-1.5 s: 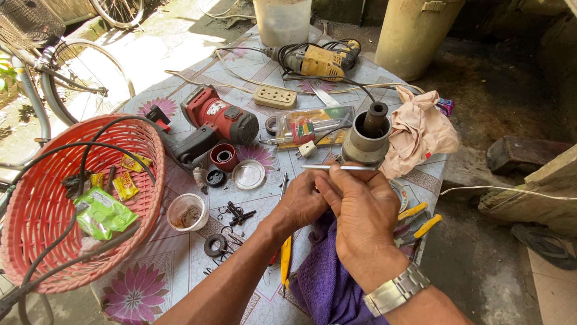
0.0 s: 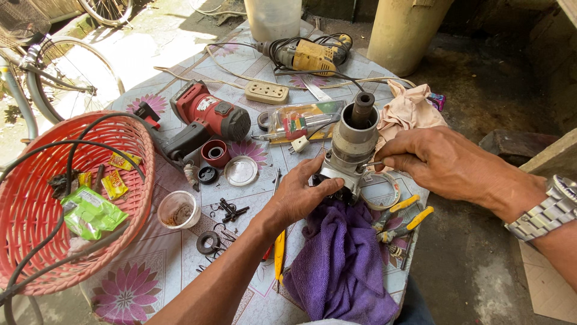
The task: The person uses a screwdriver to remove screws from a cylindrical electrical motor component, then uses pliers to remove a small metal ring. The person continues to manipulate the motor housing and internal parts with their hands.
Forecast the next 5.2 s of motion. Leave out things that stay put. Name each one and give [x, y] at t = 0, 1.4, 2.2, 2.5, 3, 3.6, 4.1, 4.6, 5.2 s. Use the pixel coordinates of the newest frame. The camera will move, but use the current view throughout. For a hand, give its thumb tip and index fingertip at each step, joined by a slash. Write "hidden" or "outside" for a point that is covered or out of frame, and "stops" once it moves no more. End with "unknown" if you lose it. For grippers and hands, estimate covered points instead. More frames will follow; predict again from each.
silver L-shaped hex key: [377, 162] [328, 187] [397, 140] [390, 140] [387, 138] [383, 145] [371, 168] [394, 171] [405, 178]
left hand: [342, 184]/[327, 153] [333, 185]/[324, 152] [340, 181]/[321, 151] [340, 181]/[323, 152] [339, 180]/[327, 151] [339, 180]/[325, 150] [334, 178]/[337, 155] [379, 114]/[359, 100] [387, 109]/[368, 96]
right hand: [383, 165]/[376, 158] [347, 170]/[339, 176] [405, 147]/[404, 141] [396, 143]/[393, 144] [392, 142]/[390, 144] [393, 153]/[392, 157] [376, 147]/[370, 159] [393, 151]/[385, 163] [398, 159]/[390, 170]

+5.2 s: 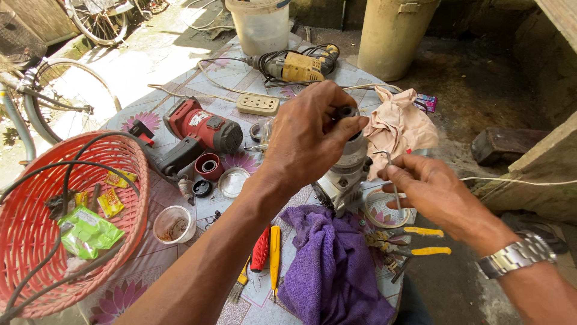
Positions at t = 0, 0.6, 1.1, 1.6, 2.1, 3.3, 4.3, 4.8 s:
silver cylindrical motor housing: [345, 162] [331, 155] [330, 159] [330, 157] [330, 159] [330, 155] [332, 155] [334, 146]
silver L-shaped hex key: [394, 185] [359, 189] [373, 193] [369, 166] [367, 161] [363, 150] [358, 162] [323, 183]
left hand: [366, 120]/[347, 109] [344, 101]/[335, 93] [343, 109]/[336, 100] [342, 108]/[336, 102] [344, 114]/[335, 103] [342, 111]/[334, 102] stops
right hand: [386, 166]/[380, 178] [362, 171]/[346, 177] [369, 175]/[359, 183] [371, 170]/[367, 179] [370, 167]/[372, 180] [368, 152]/[357, 148] [361, 171]/[370, 170] [332, 165]/[325, 176]

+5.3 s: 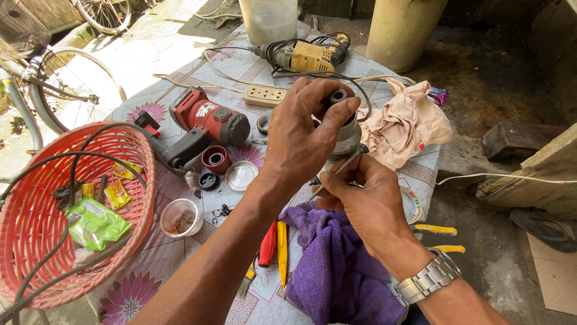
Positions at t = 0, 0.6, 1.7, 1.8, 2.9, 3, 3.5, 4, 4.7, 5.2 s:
silver cylindrical motor housing: [345, 140] [342, 151] [344, 149] [344, 150] [347, 147] [345, 149] [343, 152] [346, 150] [347, 150] [350, 149]
silver L-shaped hex key: [335, 174] [383, 148] [375, 154] [370, 158] [338, 172] [337, 176] [386, 154] [381, 143] [376, 140] [369, 140]
left hand: [358, 104]/[349, 94] [356, 103]/[348, 92] [360, 102]/[348, 96] [361, 103]/[349, 96] [367, 121]/[353, 93] [372, 127]/[360, 90] [354, 108]/[354, 108] [354, 107]/[354, 105] [354, 106]/[354, 102] [357, 112]/[359, 106]
right hand: [323, 172]/[331, 174] [396, 158]/[392, 170] [383, 160]/[388, 172] [378, 163]/[374, 166] [333, 171]/[335, 176] [329, 175]/[331, 181] [396, 162]/[394, 164] [389, 142]/[385, 142] [382, 139]/[370, 134] [371, 141]/[366, 137]

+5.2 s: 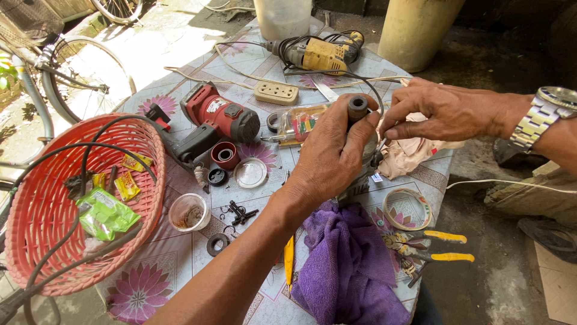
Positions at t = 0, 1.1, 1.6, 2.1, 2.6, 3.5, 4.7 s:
silver cylindrical motor housing: [362, 153] [360, 146] [359, 144] stops
silver L-shaped hex key: [381, 144] [384, 153] [384, 169] [382, 197] [377, 194] [369, 189] [386, 153]
left hand: [372, 117]/[374, 110] [388, 137]/[373, 110] [381, 136]/[364, 106] [381, 134]/[366, 106] [379, 135]/[363, 105] [378, 137]/[365, 105] [382, 134]/[368, 103]
right hand: [384, 146]/[378, 141] [391, 151]/[399, 136] [383, 180]/[407, 184] [389, 204]/[394, 210] [339, 180]/[332, 185] [367, 183]/[357, 193] [389, 149]/[397, 153]

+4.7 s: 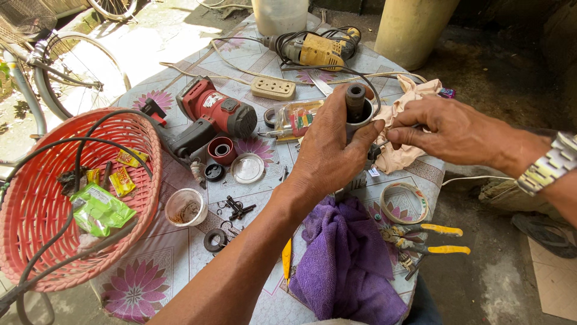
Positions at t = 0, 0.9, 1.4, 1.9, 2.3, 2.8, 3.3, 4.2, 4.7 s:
silver L-shaped hex key: [384, 144] [382, 147] [380, 160] [380, 187] [368, 190] hidden hidden [391, 145] [386, 145]
right hand: [387, 141]/[395, 145] [390, 150]/[404, 155] [385, 171]/[372, 178] [384, 191]/[376, 193] [366, 192]/[366, 196] [334, 174]/[331, 175] [337, 178]/[334, 170] [396, 145]/[407, 167] [392, 147]/[396, 146]

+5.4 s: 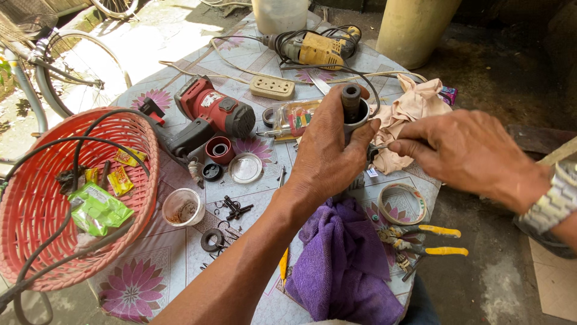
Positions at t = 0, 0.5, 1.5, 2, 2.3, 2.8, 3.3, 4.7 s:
silver L-shaped hex key: [382, 147] [372, 159] [349, 186] [325, 180] [333, 181] [338, 183] [354, 200] [321, 152]
left hand: [376, 121]/[361, 94] [374, 119]/[361, 92] [323, 181]/[324, 185] [316, 200]/[316, 195] [325, 199]/[324, 200] [334, 199]/[334, 200] [354, 198]/[359, 209] [310, 140]/[306, 137]
right hand: [401, 150]/[401, 147] [354, 166]/[354, 176] [348, 188]/[333, 183] [354, 196]/[379, 170] [335, 182]/[371, 123] [330, 172]/[364, 130] [329, 174]/[366, 131] [334, 179]/[370, 131]

